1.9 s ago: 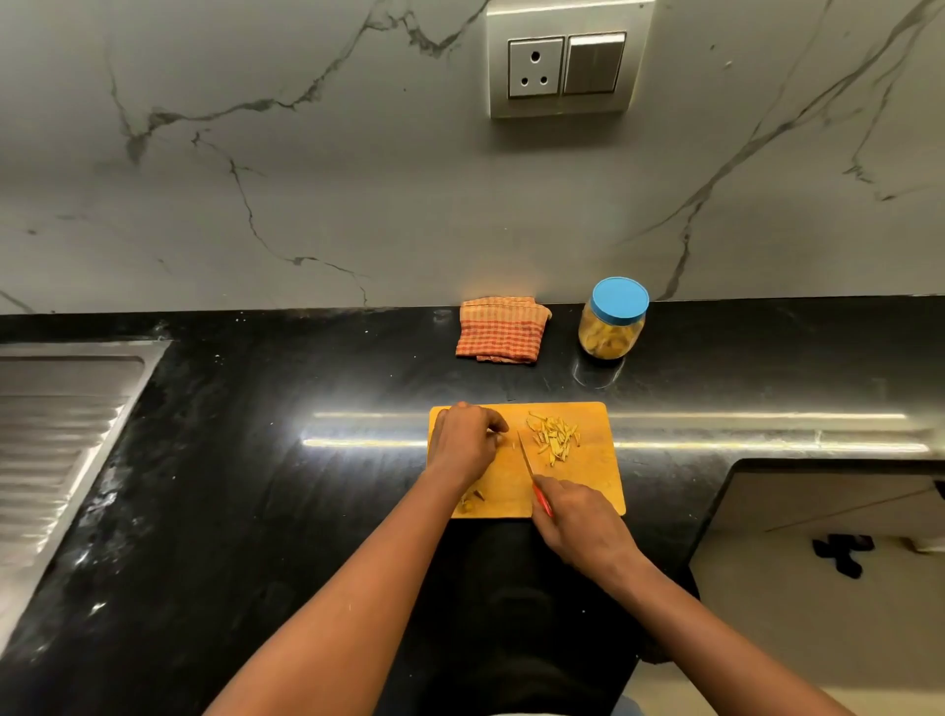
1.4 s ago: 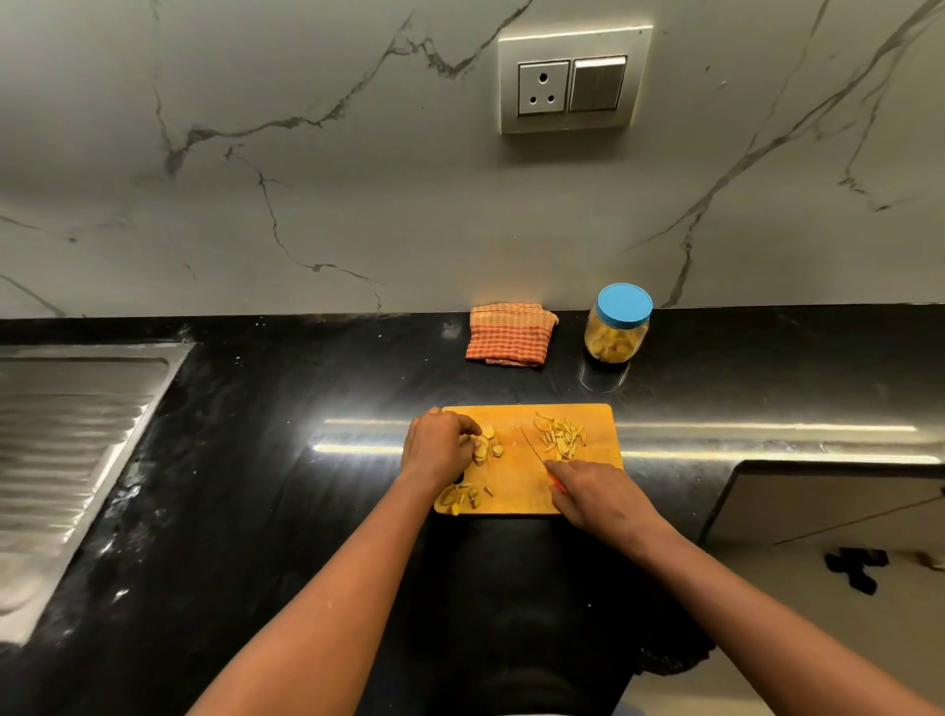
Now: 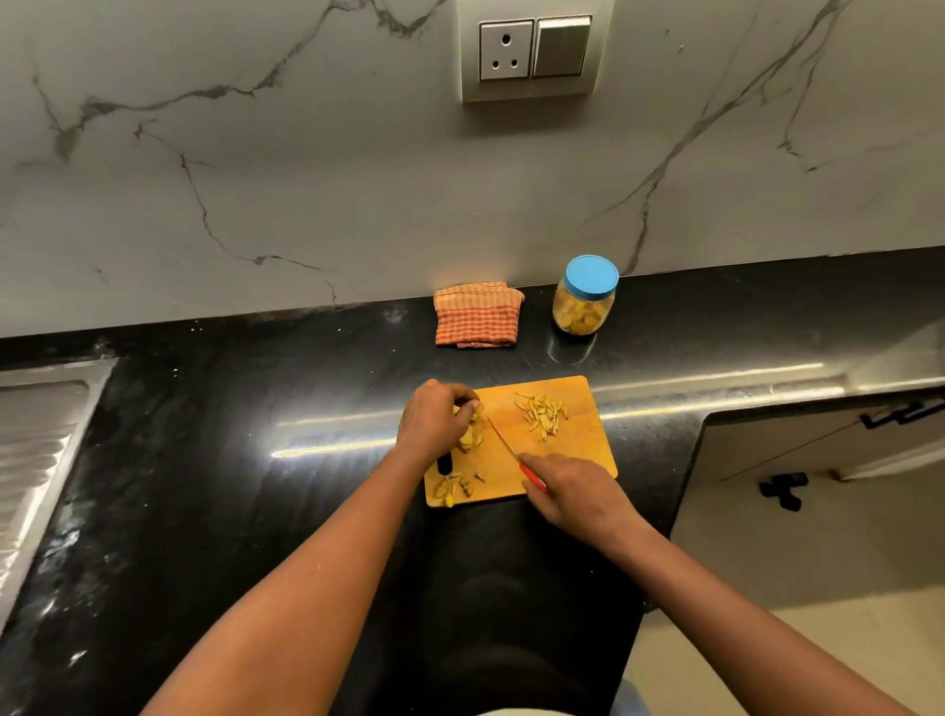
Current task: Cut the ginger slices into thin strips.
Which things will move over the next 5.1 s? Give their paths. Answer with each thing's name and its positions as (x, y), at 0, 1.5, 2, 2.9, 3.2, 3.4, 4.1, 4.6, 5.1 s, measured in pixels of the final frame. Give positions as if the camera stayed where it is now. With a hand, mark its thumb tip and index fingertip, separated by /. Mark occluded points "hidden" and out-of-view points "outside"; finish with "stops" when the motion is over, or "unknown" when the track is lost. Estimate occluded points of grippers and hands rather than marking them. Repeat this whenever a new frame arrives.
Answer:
small knife with red handle: (517, 459) (536, 460) (528, 452) (539, 446) (534, 445) (542, 463) (528, 509) (550, 451) (539, 464)
small ginger slice: (474, 413) (494, 426) (501, 424) (499, 427) (492, 431) (491, 435) (493, 432) (505, 434) (509, 437)
left hand: (474, 400)/(477, 400) (504, 427)/(494, 411) (503, 417)/(502, 410) (504, 415)/(495, 409) (493, 408)/(493, 402) (498, 430)/(490, 414) (497, 429)/(495, 415) (500, 435)/(500, 400) (512, 435)/(506, 393)
right hand: (522, 478)/(513, 447) (537, 477)/(535, 444) (526, 468)/(527, 437) (538, 466)/(534, 430) (534, 462)/(530, 429) (547, 483)/(535, 449) (548, 539)/(531, 512) (552, 472)/(546, 439) (541, 482)/(533, 449)

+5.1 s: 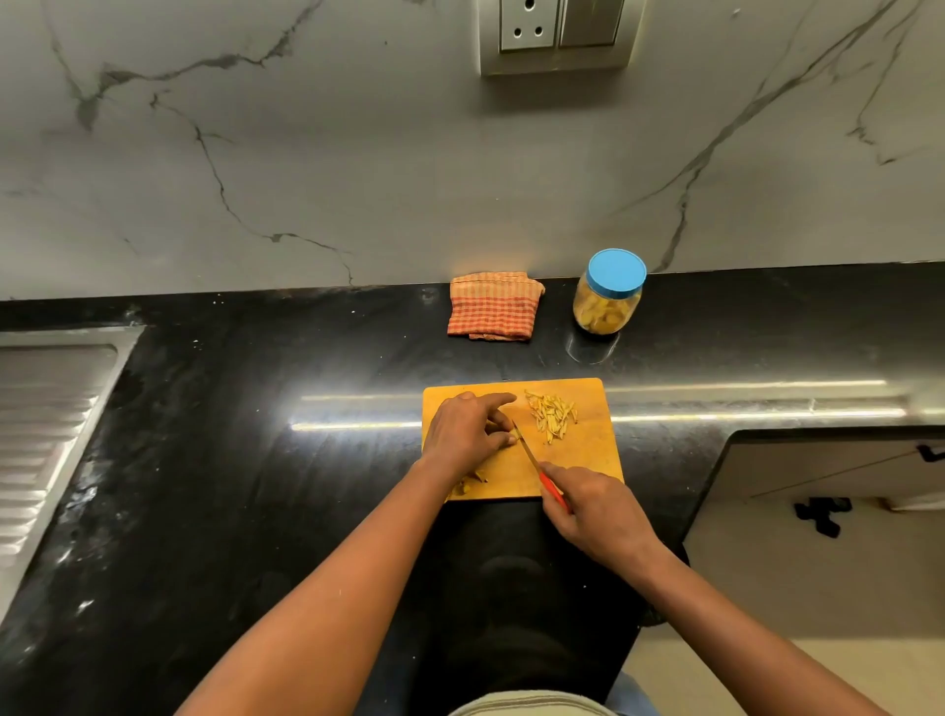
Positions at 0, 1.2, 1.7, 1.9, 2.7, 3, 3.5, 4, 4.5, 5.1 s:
small knife with red handle: (539, 469) (540, 461) (533, 467) (527, 458) (532, 464) (527, 466) (525, 457) (538, 466) (543, 484) (563, 472)
small ginger slice: (512, 437) (511, 437) (510, 436) (509, 436) (507, 435) (507, 435) (503, 434) (496, 427) (524, 424) (525, 425)
left hand: (515, 434)/(514, 391) (515, 436)/(507, 391) (512, 433)/(506, 393) (511, 434)/(507, 395) (509, 432)/(502, 394) (509, 431)/(496, 387) (511, 431)/(496, 379) (498, 418)/(494, 385) (526, 419)/(530, 407) (519, 419)/(518, 416)
right hand: (538, 488)/(534, 453) (540, 482)/(534, 449) (530, 483)/(523, 450) (529, 477)/(522, 444) (532, 483)/(527, 445) (525, 481)/(520, 446) (529, 480)/(520, 446) (542, 488)/(535, 451) (549, 507)/(537, 473) (567, 496)/(559, 463)

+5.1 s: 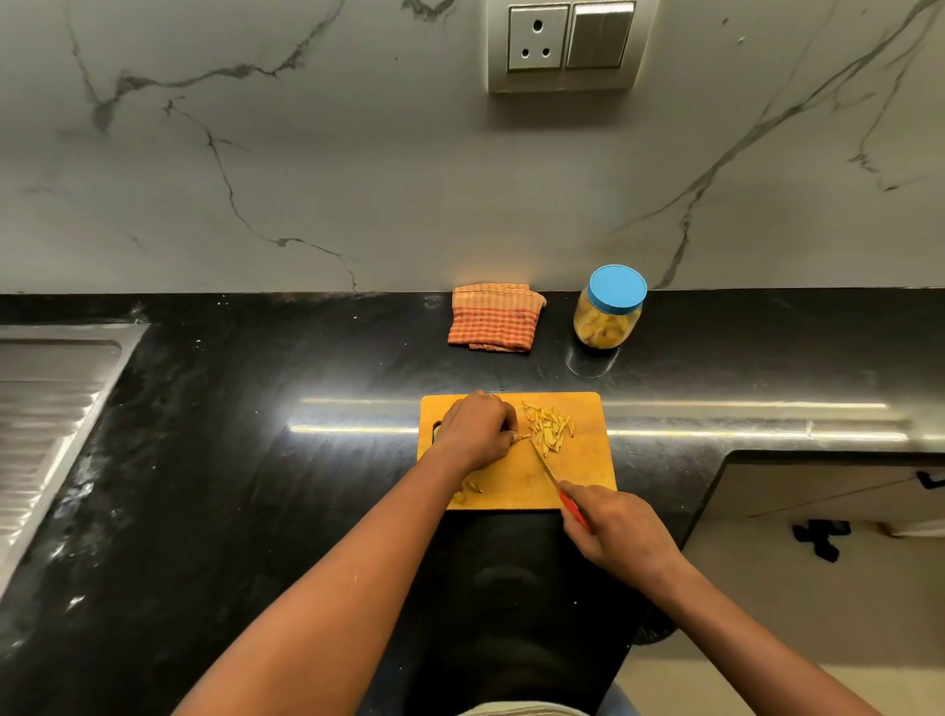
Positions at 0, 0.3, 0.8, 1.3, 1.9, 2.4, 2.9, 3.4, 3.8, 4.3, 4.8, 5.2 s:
small knife with red handle: (557, 486) (552, 480) (546, 474) (540, 477) (519, 508) (502, 520) (493, 537) (541, 484) (531, 493) (527, 490) (523, 489) (520, 483)
oval ginger slice: hidden hidden hidden hidden (459, 443) (459, 441) (460, 443) (505, 453) stops
left hand: (516, 431)/(515, 427) (515, 435)/(518, 420) (519, 431)/(518, 423) (490, 437)/(500, 434) (452, 428)/(456, 422) (456, 455)/(455, 431) (461, 459)/(463, 433) (500, 460)/(511, 435) (513, 460)/(509, 438) (511, 458)/(507, 447) stops
right hand: (560, 510)/(554, 477) (553, 505)/(550, 473) (544, 497)/(543, 461) (541, 501)/(536, 465) (525, 535)/(514, 499) (508, 551)/(496, 510) (501, 561)/(487, 517) (540, 512)/(539, 476) (528, 512)/(528, 478) (524, 516)/(523, 479) (526, 513)/(521, 470) (519, 508)/(519, 470)

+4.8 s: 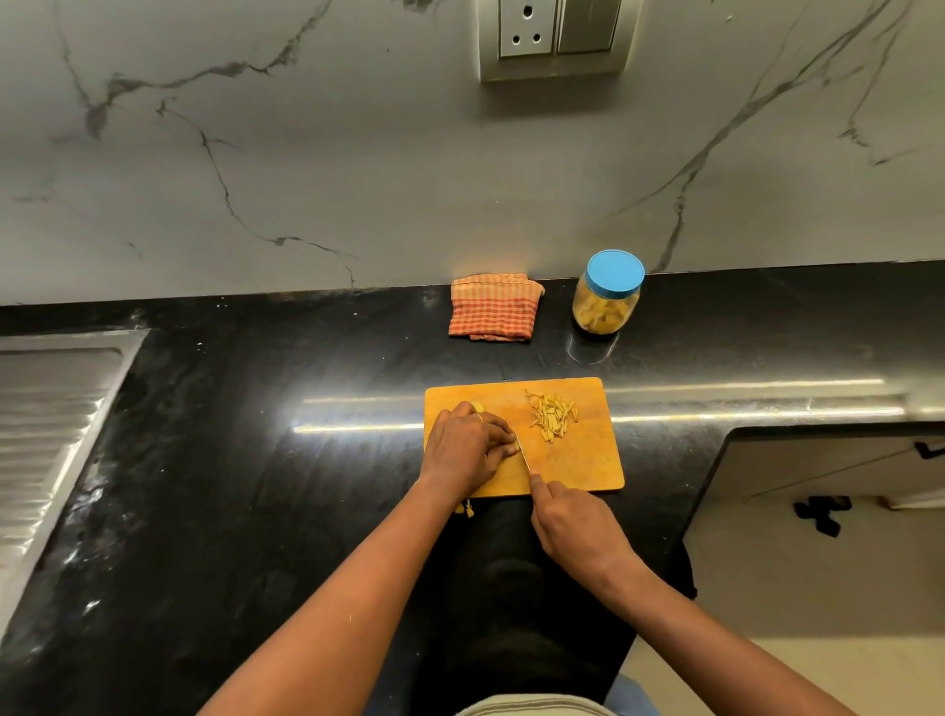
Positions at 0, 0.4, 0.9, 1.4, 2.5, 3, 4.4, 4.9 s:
small knife with red handle: (530, 474) (528, 469) (524, 469) (520, 459) (521, 469) (541, 443) (521, 458) (516, 466)
right hand: (534, 498)/(527, 456) (527, 493)/(526, 456) (521, 492)/(522, 452) (522, 480)/(519, 439) (520, 490)/(518, 449) (537, 466)/(538, 429) (519, 484)/(519, 449) (515, 487)/(513, 452)

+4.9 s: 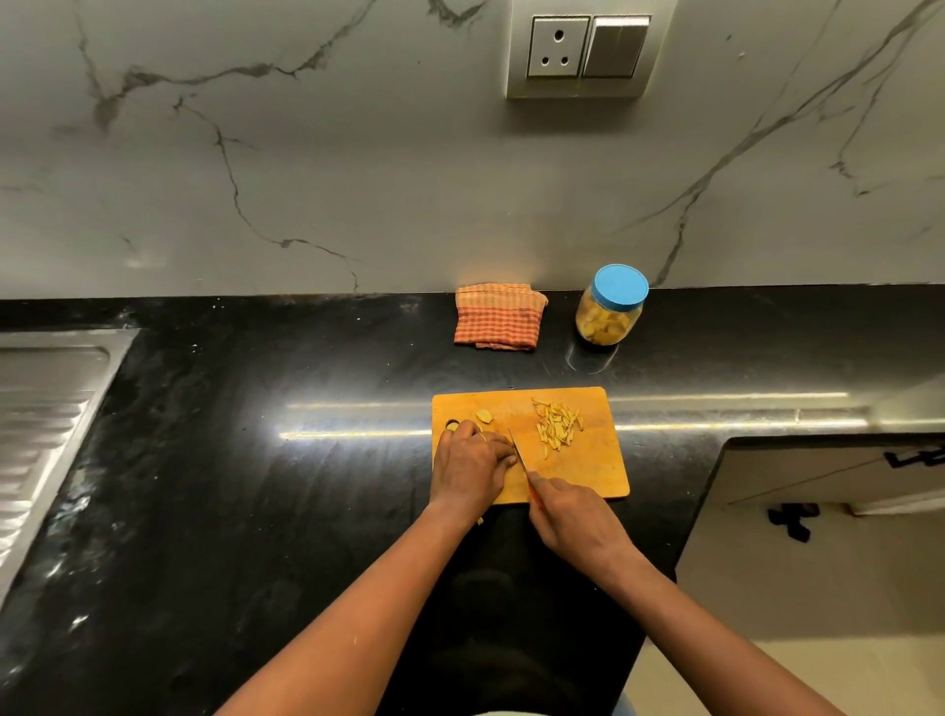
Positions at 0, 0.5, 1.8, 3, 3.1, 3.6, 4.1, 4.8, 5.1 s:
small knife with red handle: (527, 474) (537, 472) (541, 455) (539, 464) (540, 464) (544, 461) (542, 469) (530, 462) (543, 472)
ginger slice: hidden hidden hidden (491, 451) (494, 447) (507, 449) (519, 451) stops
left hand: (514, 452)/(512, 445) (515, 451)/(510, 444) (518, 462)/(520, 459) (496, 444)/(493, 432) (500, 440)/(492, 428) (509, 466)/(506, 467) (516, 450)/(512, 449) stops
right hand: (526, 495)/(523, 459) (540, 493)/(535, 462) (544, 476)/(537, 441) (543, 487)/(539, 454) (543, 486)/(540, 453) (546, 483)/(543, 454) (544, 499)/(541, 460) (530, 484)/(523, 452) (544, 500)/(537, 460)

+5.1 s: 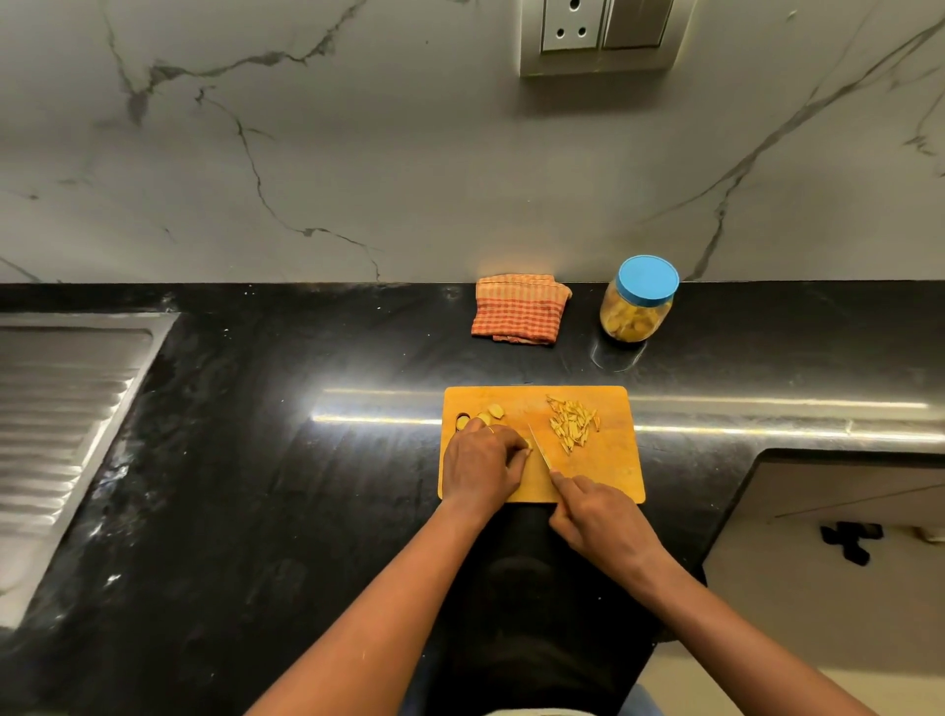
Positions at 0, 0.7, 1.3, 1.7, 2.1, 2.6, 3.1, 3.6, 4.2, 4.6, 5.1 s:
small knife with red handle: (551, 472) (539, 469) (548, 466) (538, 471) (531, 458) (545, 472) (538, 473) (542, 476) (536, 480) (556, 463) (561, 471)
left hand: (526, 446)/(521, 444) (527, 446)/(522, 442) (526, 446)/(523, 438) (522, 445)/(523, 438) (523, 448)/(523, 441) (521, 455)/(519, 450) (520, 457)/(519, 451) (521, 457)/(518, 452) (510, 465)/(509, 461) (510, 466)/(511, 461) (497, 426)/(485, 400)
right hand: (550, 502)/(546, 459) (539, 498)/(535, 460) (547, 490)/(545, 451) (537, 496)/(532, 457) (530, 481)/(528, 446) (542, 496)/(539, 456) (538, 499)/(533, 461) (544, 500)/(536, 458) (539, 508)/(528, 469) (560, 500)/(553, 458) (562, 501)/(557, 463)

